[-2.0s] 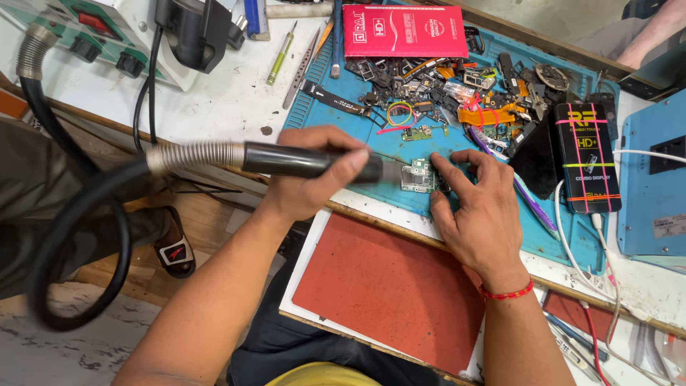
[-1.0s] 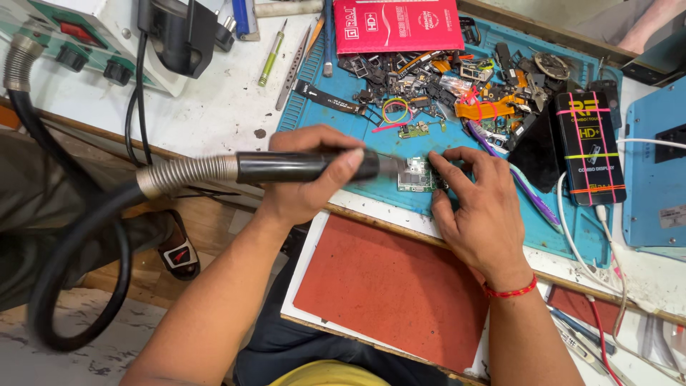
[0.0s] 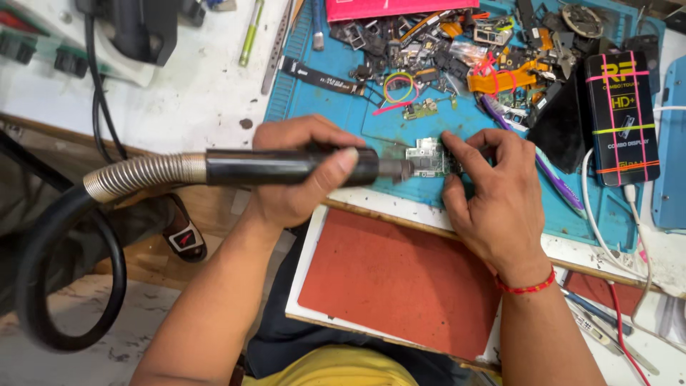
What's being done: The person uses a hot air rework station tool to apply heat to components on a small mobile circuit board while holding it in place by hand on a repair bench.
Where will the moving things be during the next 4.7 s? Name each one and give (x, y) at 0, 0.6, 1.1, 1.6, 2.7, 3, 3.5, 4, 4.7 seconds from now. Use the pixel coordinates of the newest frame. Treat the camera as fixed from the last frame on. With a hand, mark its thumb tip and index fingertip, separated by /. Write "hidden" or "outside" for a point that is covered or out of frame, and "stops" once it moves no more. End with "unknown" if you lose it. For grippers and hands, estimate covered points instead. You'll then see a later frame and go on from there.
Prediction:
black hot air gun handpiece with hose: (285, 167) (290, 157) (291, 170) (291, 164) (294, 131) (299, 133) (314, 143) (326, 150) (327, 145)
left hand: (348, 157)/(350, 144) (359, 154)/(357, 132) (357, 160)/(354, 138) (359, 165)/(357, 141) (346, 113)/(351, 123) (353, 116)/(354, 126) (366, 121)/(368, 124) (383, 132)/(382, 125) (388, 142)/(390, 130)
right hand: (453, 179)/(445, 137) (449, 178)/(446, 135) (450, 178)/(448, 134) (449, 176)/(447, 131) (451, 181)/(452, 138) (456, 178)/(458, 136) (458, 183)/(455, 142) (457, 180)/(463, 136) (456, 177)/(466, 135)

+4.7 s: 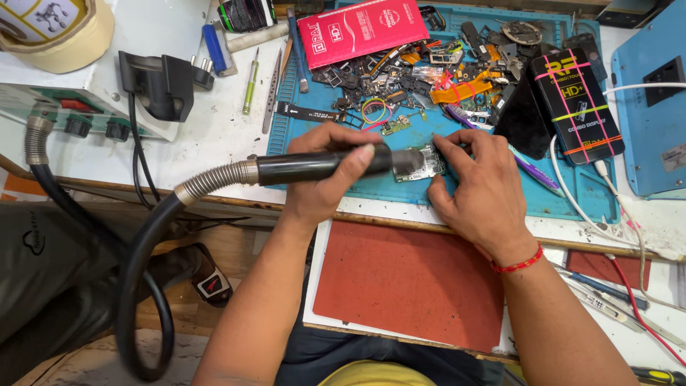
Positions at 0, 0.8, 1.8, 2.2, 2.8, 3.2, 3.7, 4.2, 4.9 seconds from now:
black hot air gun handpiece with hose: (317, 165) (321, 169) (301, 175) (304, 185) (301, 172) (299, 172) (308, 182) (312, 183) (311, 188)
left hand: (368, 153)/(369, 144) (372, 157)/(372, 150) (339, 145)/(341, 148) (346, 156)/(348, 157) (349, 145)/(348, 145) (345, 145)/(345, 142) (355, 163)/(355, 159) stops

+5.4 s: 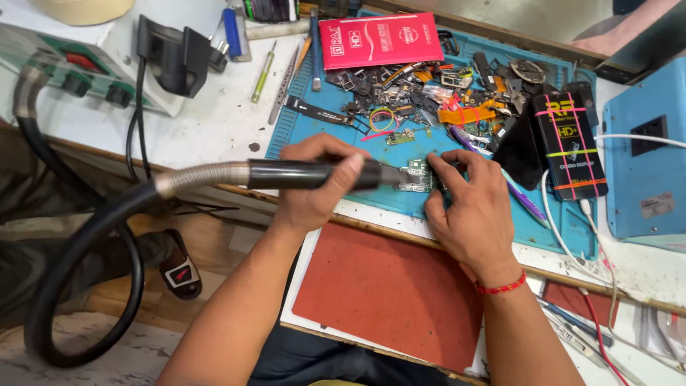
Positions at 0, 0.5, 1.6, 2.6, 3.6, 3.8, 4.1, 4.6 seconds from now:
black hot air gun handpiece with hose: (309, 175) (302, 172) (298, 174) (301, 182) (303, 170) (302, 172) (293, 170) (302, 173)
left hand: (357, 161)/(356, 162) (354, 159)/(353, 163) (353, 161)/(350, 159) (353, 162)/(349, 161) (352, 157)/(351, 164) (348, 151)/(347, 156) (344, 155)/(345, 162) (353, 161)/(353, 158)

